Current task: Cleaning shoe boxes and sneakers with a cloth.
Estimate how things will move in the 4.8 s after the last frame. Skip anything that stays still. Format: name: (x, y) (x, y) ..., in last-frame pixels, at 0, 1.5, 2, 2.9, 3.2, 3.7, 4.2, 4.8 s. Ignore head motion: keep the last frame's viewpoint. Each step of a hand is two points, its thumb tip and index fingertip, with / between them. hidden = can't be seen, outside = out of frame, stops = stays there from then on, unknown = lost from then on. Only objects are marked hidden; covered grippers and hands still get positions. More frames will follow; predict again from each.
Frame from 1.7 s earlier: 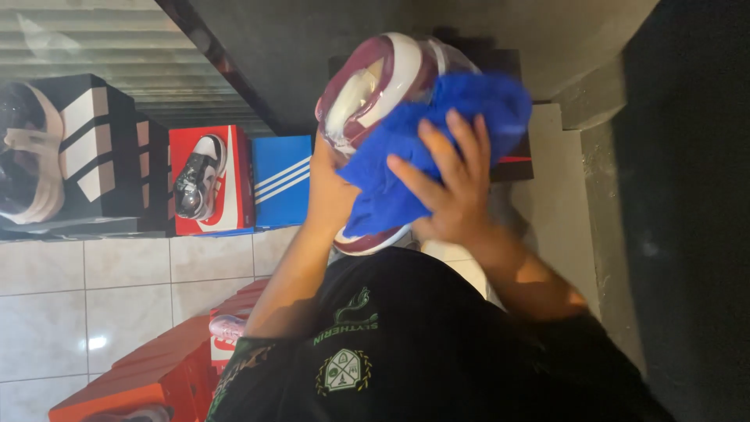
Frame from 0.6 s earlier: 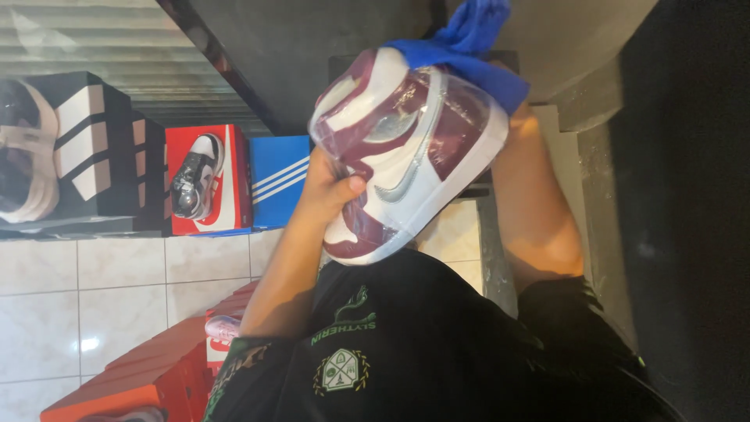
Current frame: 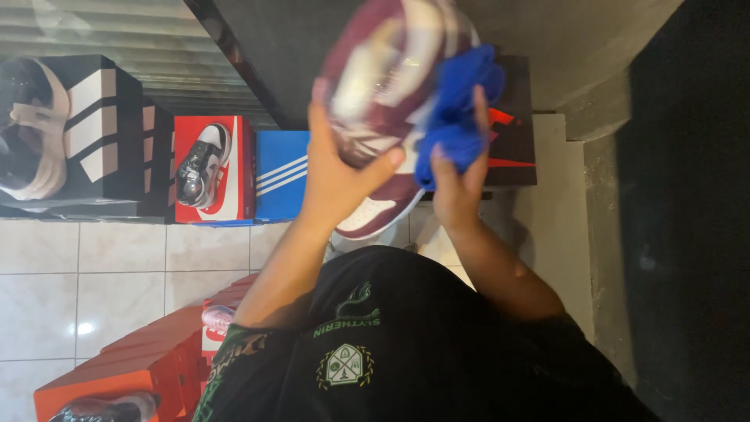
maroon and white plastic-wrapped sneaker: (387, 111) (364, 132) (364, 125) (369, 136) (425, 134) (430, 155) (413, 171) (386, 169)
blue cleaning cloth: (457, 115) (405, 123) (399, 135) (493, 152) (451, 229) (447, 172) (441, 81) (420, 124)
left hand: (395, 153)/(331, 71) (311, 114)/(339, 107) (322, 106)/(351, 102) (330, 164)/(317, 115) (374, 161)/(354, 96) (383, 159)/(363, 88) (398, 180)/(372, 101) (398, 183)/(355, 101)
right hand: (443, 152)/(477, 97) (409, 166)/(412, 102) (391, 181)/(405, 104) (410, 180)/(425, 146) (422, 168)/(425, 162) (447, 142)/(442, 169) (440, 106)/(436, 105) (429, 130)/(405, 82)

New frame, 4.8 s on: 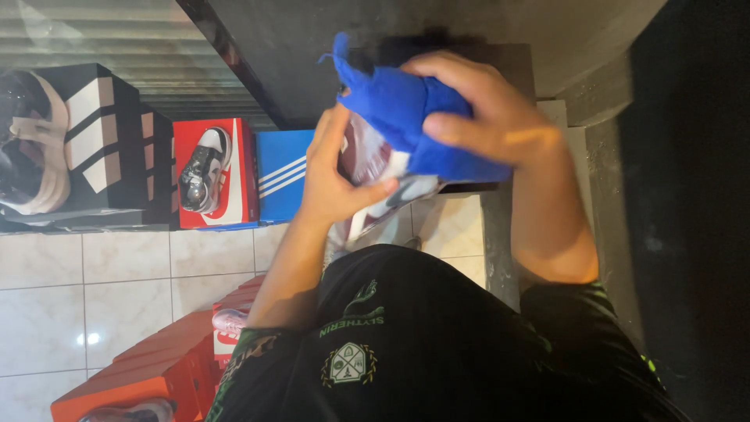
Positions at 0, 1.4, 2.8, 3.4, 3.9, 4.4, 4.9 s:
maroon and white plastic-wrapped sneaker: (384, 164) (360, 79) (357, 80) (405, 170) (386, 111) (365, 90) (395, 119)
blue cleaning cloth: (416, 117) (381, 110) (403, 176) (417, 96) (500, 68) (480, 89) (479, 59)
left hand: (398, 178)/(349, 96) (348, 105)/(279, 71) (339, 120)/(259, 72) (405, 194)/(351, 106) (307, 124)/(332, 74) (303, 118)/(324, 70) (348, 135)/(335, 75)
right hand: (425, 123)/(399, 74) (386, 158)/(383, 88) (398, 199)/(433, 142) (441, 94)/(421, 57) (437, 127)/(435, 102) (447, 127)/(502, 66) (458, 14)/outside

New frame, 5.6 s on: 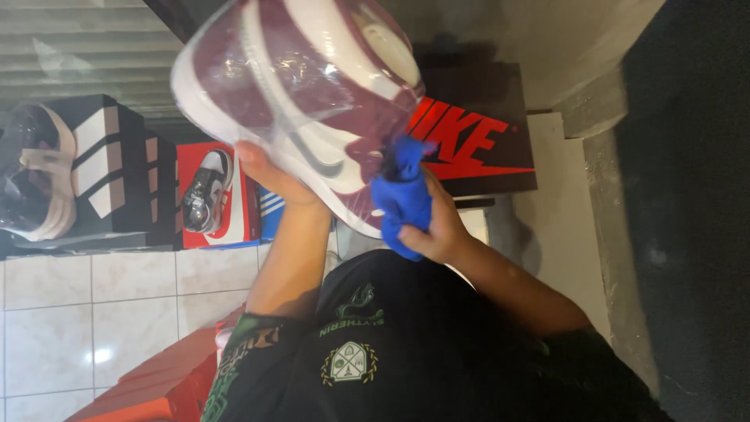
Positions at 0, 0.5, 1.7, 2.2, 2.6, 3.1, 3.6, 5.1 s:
maroon and white plastic-wrapped sneaker: (311, 103) (376, 124) (361, 129) (363, 151) (375, 176) (381, 129) (362, 114) (342, 117)
blue cleaning cloth: (402, 193) (445, 189) (442, 95) (409, 88) (411, 86) (382, 172) (367, 199) (420, 168)
left hand: (239, 132)/(266, 79) (323, 73)/(358, 56) (339, 166)/(373, 151) (340, 161)/(381, 143) (339, 157)/(375, 148) (342, 146)/(373, 150) (348, 136)/(380, 153) (304, 128)/(352, 104)
right hand: (402, 228)/(405, 170) (409, 137)/(377, 132) (420, 164)/(472, 114) (366, 184)/(345, 155) (404, 158)/(411, 106) (389, 228)/(383, 196) (378, 245)/(364, 216) (420, 173)/(438, 144)

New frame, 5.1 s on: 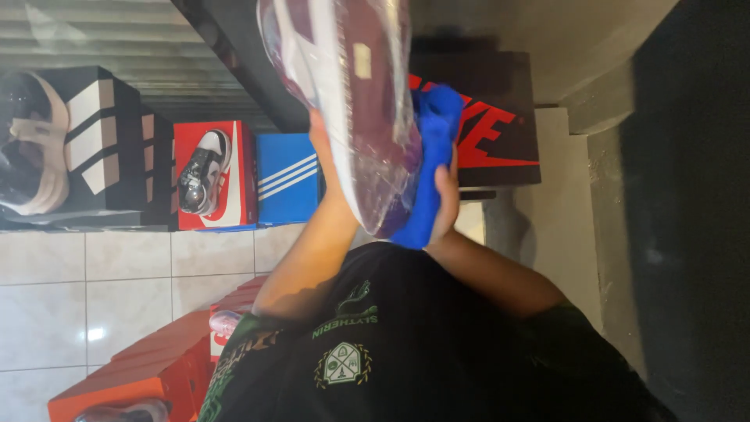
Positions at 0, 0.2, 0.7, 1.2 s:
maroon and white plastic-wrapped sneaker: (357, 100) (374, 91) (444, 96) (468, 86)
blue cleaning cloth: (434, 158) (456, 117) (573, 76) (601, 157)
left hand: (318, 109)/(368, 87) (362, 128)/(363, 108) (428, 140)/(385, 61) (470, 118)/(438, 38)
right hand: (434, 163)/(453, 134) (473, 109)/(481, 84) (593, 78)/(631, 35) (646, 135)/(610, 106)

